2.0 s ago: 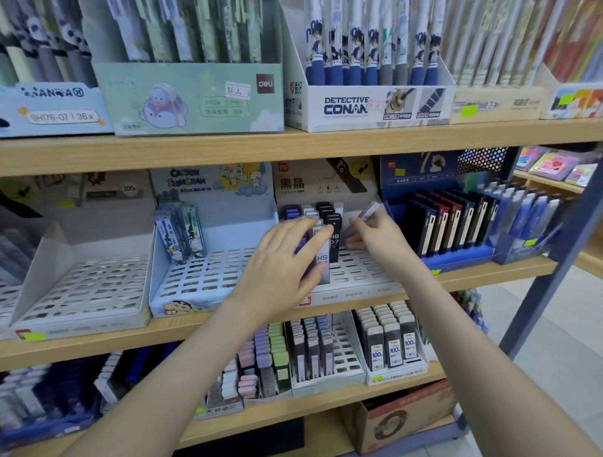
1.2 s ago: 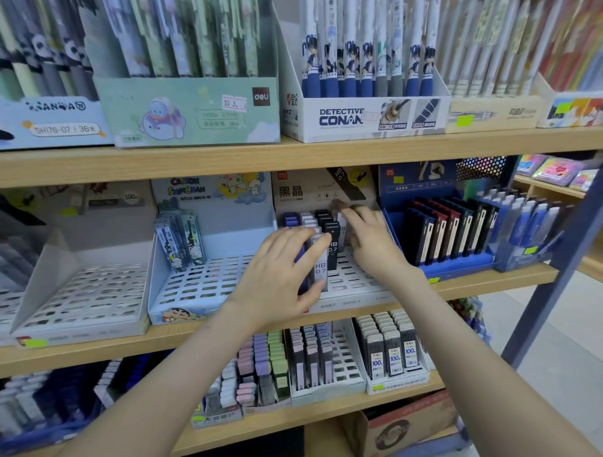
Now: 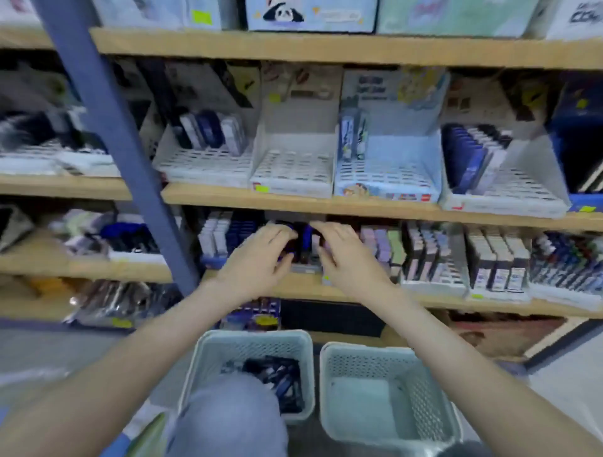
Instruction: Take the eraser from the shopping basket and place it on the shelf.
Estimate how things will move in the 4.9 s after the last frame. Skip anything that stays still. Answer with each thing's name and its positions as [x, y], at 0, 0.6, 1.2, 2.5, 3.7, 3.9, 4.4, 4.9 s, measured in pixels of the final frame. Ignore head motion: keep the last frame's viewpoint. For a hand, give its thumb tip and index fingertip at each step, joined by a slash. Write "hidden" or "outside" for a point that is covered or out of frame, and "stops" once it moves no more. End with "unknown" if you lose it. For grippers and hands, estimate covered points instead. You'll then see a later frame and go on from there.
left hand: [289, 255]/[290, 238] [201, 391]/[204, 378] [209, 407]/[214, 383] [235, 399]/[241, 367] [230, 374]/[224, 379] [228, 378]/[226, 383] [226, 376]/[225, 381] [230, 369]/[233, 367]
right hand: [320, 246]/[311, 221] [270, 418]/[253, 378] [261, 422]/[256, 393] [263, 401]/[260, 389] [276, 407]/[265, 372] [270, 400]/[260, 376] [267, 398]/[257, 372] [245, 362]/[242, 352]

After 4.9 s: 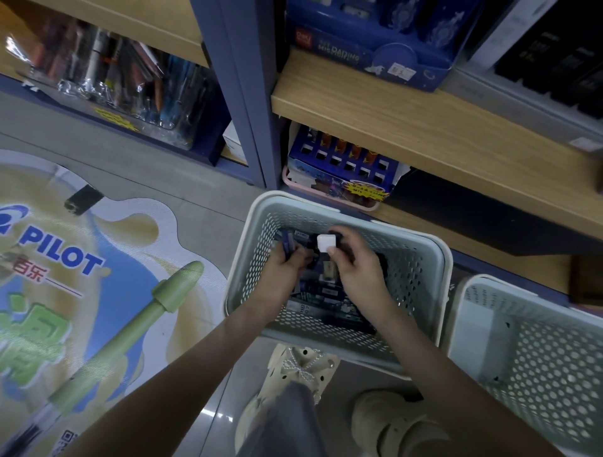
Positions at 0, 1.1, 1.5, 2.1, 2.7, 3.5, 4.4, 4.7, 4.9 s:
white-capped clear case: [327, 254] [309, 267] [312, 258] [525, 221] hidden hidden hidden hidden hidden
blue lead case: [287, 244] [298, 250] [294, 242] [482, 162] hidden hidden hidden hidden hidden
left hand: [303, 247]/[306, 243] [318, 264]/[310, 259] [317, 247]/[315, 239] [587, 209]/[540, 171] unknown
right hand: [331, 248]/[326, 229] [366, 289]/[357, 270] [369, 279]/[365, 250] outside unknown

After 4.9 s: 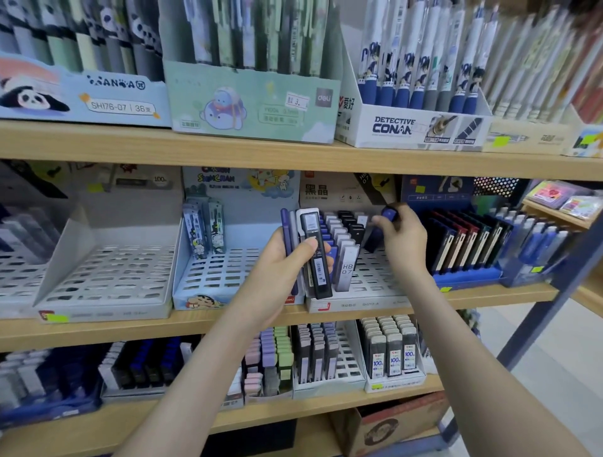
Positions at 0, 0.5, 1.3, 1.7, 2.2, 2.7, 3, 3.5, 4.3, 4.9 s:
black lead case: [316, 254] [314, 248] [320, 250] [316, 249] [317, 249] [348, 251] [376, 250] [384, 247] [357, 256] [357, 256]
translucent white lead case: [294, 231] [288, 228] [295, 230] [295, 230] [296, 229] [299, 238] [298, 238] [293, 238] [291, 241] [292, 244]
left hand: [311, 236]/[320, 232] [305, 234]/[314, 228] [313, 234]/[320, 227] [312, 235]/[318, 227] [315, 235]/[322, 228] [322, 246]/[321, 233] [322, 245]/[320, 236] [316, 241]/[314, 232] [313, 243]/[313, 234] [315, 249]/[314, 239]
right hand: [375, 214]/[381, 217] [379, 211]/[390, 204] [382, 212]/[395, 206] [371, 216]/[377, 202] [376, 207]/[384, 197] [339, 254]/[340, 236] [372, 251]/[364, 238] [380, 247]/[377, 231] [363, 258]/[352, 227] [382, 258]/[362, 222]

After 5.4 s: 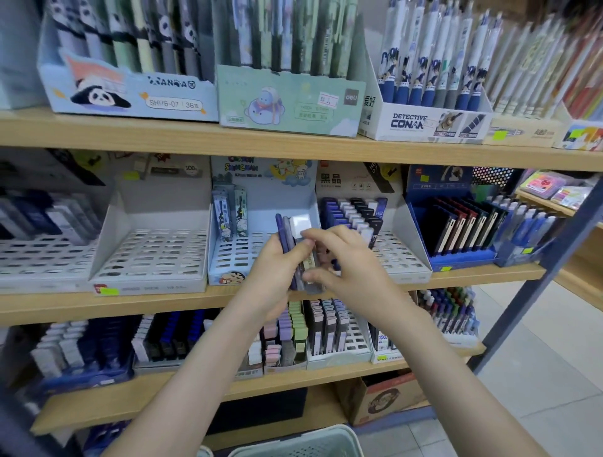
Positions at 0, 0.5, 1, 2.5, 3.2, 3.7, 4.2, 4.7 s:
white-capped clear case: [305, 251] [260, 229] [133, 232] [149, 207] [135, 209] stops
blue lead case: hidden hidden [139, 269] [37, 241] [44, 240] [54, 242] [192, 257] [296, 256]
translucent white lead case: [289, 236] [239, 228] [105, 233] [11, 246] [19, 244] [30, 245] [176, 251] [282, 250]
blue lead case: [284, 242] [231, 231] [91, 232] outside [2, 240] [15, 240] [166, 246] [275, 243]
left hand: [310, 236]/[314, 232] [259, 231]/[264, 216] [128, 233]/[135, 219] [30, 234]/[41, 220] [37, 231]/[50, 219] [48, 233]/[59, 222] [192, 249]/[202, 242] [297, 248]/[304, 242]
right hand: [303, 271]/[302, 232] [263, 255]/[254, 204] [127, 254]/[121, 207] [142, 207]/[154, 212] [148, 204]/[137, 182] [153, 214]/[143, 191] [277, 225]/[277, 204] [365, 241]/[359, 224]

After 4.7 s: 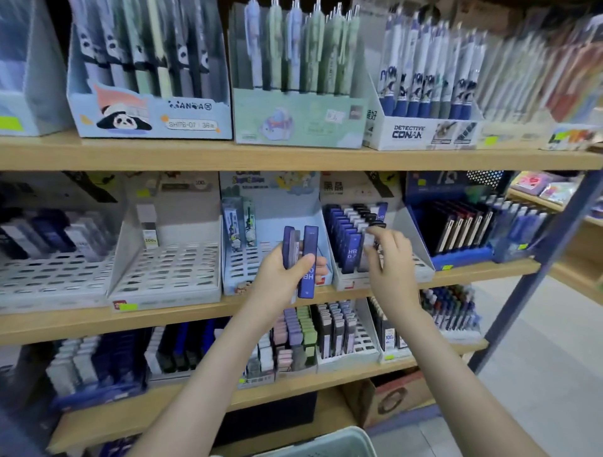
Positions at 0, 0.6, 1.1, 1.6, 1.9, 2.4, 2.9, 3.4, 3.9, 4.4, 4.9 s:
blue lead case: [308, 262] [303, 279] [304, 276] [409, 224] [397, 219] [390, 213] [388, 212] [393, 212] [384, 219] [386, 217] [388, 214]
translucent white lead case: [295, 256] [288, 269] [284, 263] [326, 235] [327, 221] [333, 216] [327, 215] [323, 217] [323, 219] [344, 241] [375, 253]
blue lead case: [287, 251] [280, 265] [274, 263] [318, 242] [321, 226] [326, 220] [320, 219] [316, 223] [316, 225] [333, 239] [343, 245]
left hand: [309, 254]/[315, 248] [305, 275]/[314, 265] [299, 280]/[305, 271] [335, 233]/[345, 235] [334, 215]/[346, 216] [340, 208]/[351, 209] [334, 208]/[345, 207] [330, 210]/[340, 209] [330, 212]/[340, 213] [353, 225]/[366, 230] [359, 248]/[361, 268]
right hand: [371, 244]/[365, 229] [303, 248]/[304, 249] [325, 281]/[315, 262] [401, 222]/[431, 197] [392, 216]/[406, 195] [388, 222]/[390, 202] [385, 220]/[388, 203] [386, 215]/[396, 195] [390, 222]/[383, 203] [378, 209]/[375, 191] [403, 239]/[397, 227]

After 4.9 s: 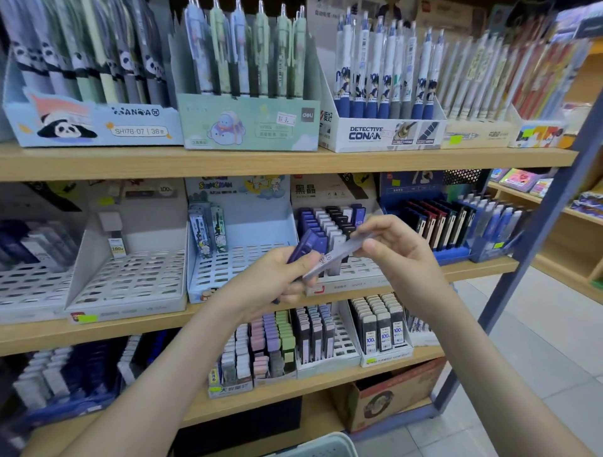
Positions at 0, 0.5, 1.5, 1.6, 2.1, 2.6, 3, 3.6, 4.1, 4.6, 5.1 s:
translucent white lead case: [335, 256] [348, 257] [369, 218] [366, 218] [368, 222] [365, 219] [362, 219] [356, 226] hidden hidden hidden
blue lead case: [305, 250] [310, 241] [289, 220] [289, 219] [284, 221] [296, 213] [298, 218] [299, 216] [354, 222] [364, 232] [389, 230]
left hand: [320, 252]/[324, 272] [334, 247]/[328, 254] [297, 211]/[312, 229] [295, 211]/[312, 229] [292, 213]/[308, 230] [304, 205]/[319, 223] [311, 218]/[321, 224] [313, 216]/[323, 223] [364, 227]/[366, 236] [369, 227]/[370, 226] [341, 254]/[344, 232]
right hand: [361, 242]/[356, 230] [364, 255]/[362, 247] [357, 226]/[370, 205] [356, 226]/[368, 204] [359, 223]/[373, 209] [356, 224]/[365, 206] [356, 223]/[364, 206] [365, 233]/[347, 205] [353, 220]/[351, 210] [378, 238]/[375, 224] [393, 239]/[380, 227]

